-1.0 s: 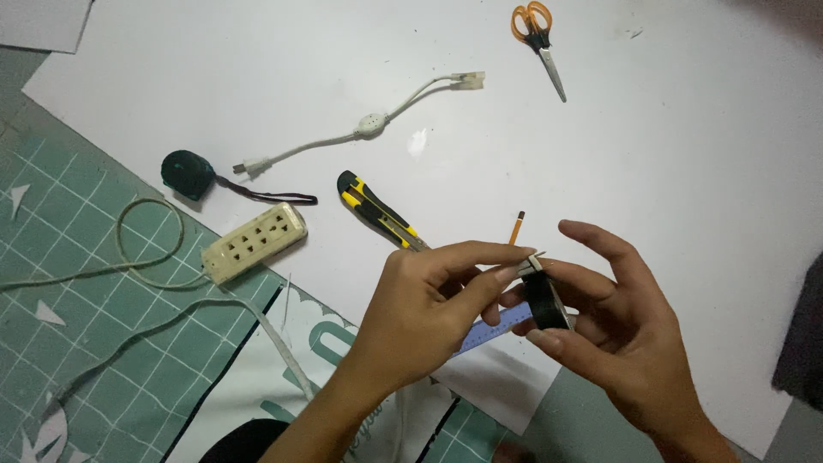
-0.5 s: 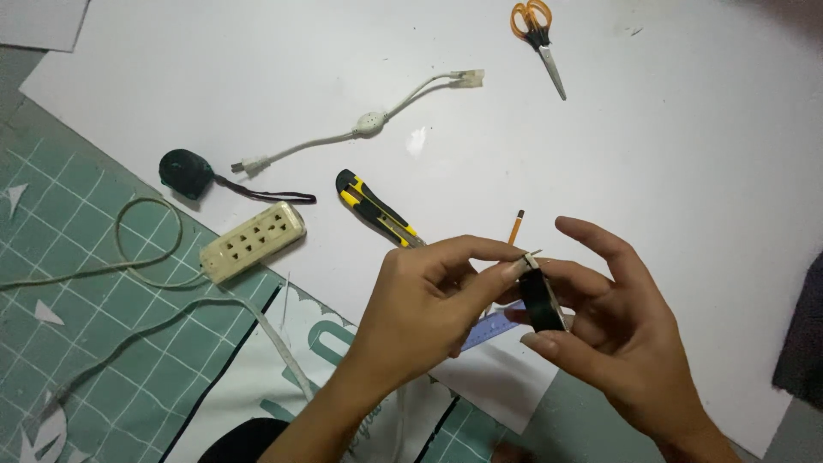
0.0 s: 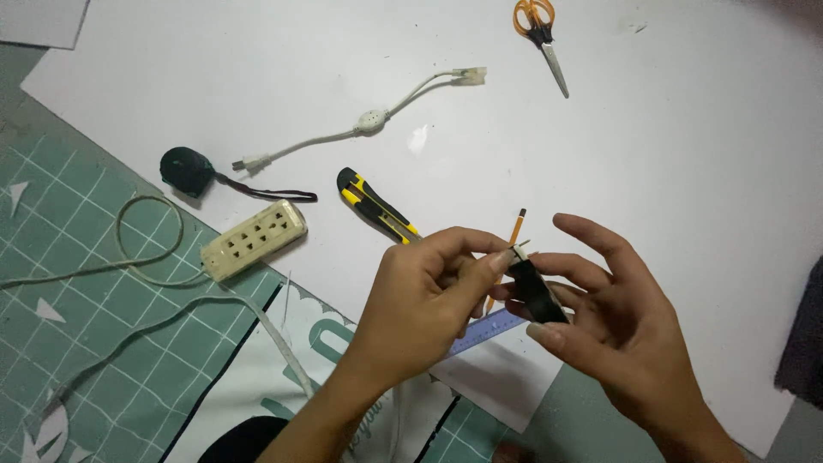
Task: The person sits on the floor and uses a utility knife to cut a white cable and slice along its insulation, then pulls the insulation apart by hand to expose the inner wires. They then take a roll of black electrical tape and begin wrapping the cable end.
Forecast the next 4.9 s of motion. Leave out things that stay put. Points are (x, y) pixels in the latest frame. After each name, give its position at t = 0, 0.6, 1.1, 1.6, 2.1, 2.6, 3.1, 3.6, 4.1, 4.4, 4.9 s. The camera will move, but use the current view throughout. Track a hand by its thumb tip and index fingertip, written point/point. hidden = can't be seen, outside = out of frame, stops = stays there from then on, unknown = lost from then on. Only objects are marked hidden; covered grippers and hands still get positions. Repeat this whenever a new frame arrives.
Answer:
black electrical tape roll: (539, 296) (545, 300) (553, 296) (551, 306) (551, 322) (574, 310) (576, 307) (576, 309) (569, 308) stops
long flat white cable: (509, 257) (507, 247) (522, 244) (517, 244) (512, 246) (513, 245) (513, 247) (527, 257) (517, 253) stops
left hand: (502, 265)/(509, 254) (499, 258)/(507, 246) (509, 254)/(507, 240) (500, 258)/(501, 240) (506, 268)/(514, 235) (509, 270)/(518, 242) (513, 269)/(516, 245) (521, 280)/(528, 260) (505, 276)/(524, 236) stops
right hand: (540, 339)/(562, 219) (541, 351)/(576, 217) (556, 350)/(584, 217) (541, 362)/(585, 227) (527, 378)/(588, 227) (573, 369)/(591, 212) (575, 362)/(590, 211) (570, 368)/(589, 212) (554, 374)/(581, 208) (542, 377)/(572, 216) (556, 375)/(583, 212)

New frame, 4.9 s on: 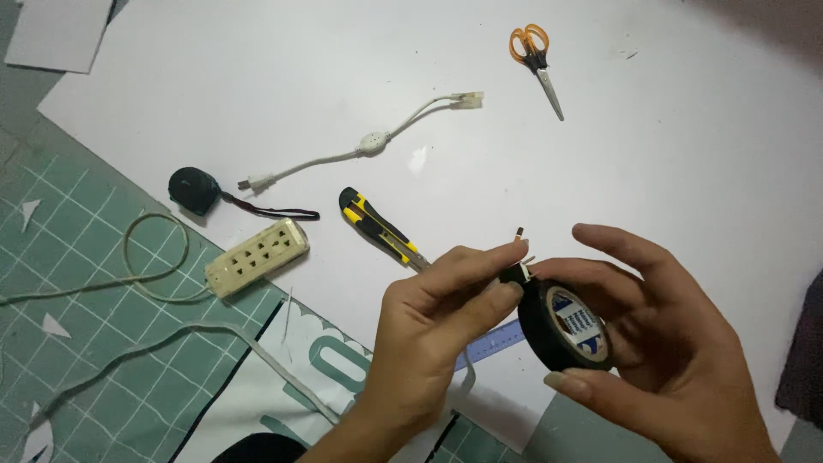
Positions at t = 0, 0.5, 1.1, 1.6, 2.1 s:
black electrical tape roll: (564, 328) (555, 326) (541, 319) (537, 324) (555, 317)
long flat white cable: (517, 274) (512, 271) (500, 272) (493, 276) (509, 267)
left hand: (508, 296)/(528, 253) (503, 290)/(522, 260) (487, 276)/(508, 265) (478, 264)/(509, 272) (496, 279)/(521, 256)
right hand: (557, 393)/(582, 233) (543, 392)/(573, 235) (529, 386)/(554, 230) (523, 391)/(550, 239) (545, 386)/(569, 226)

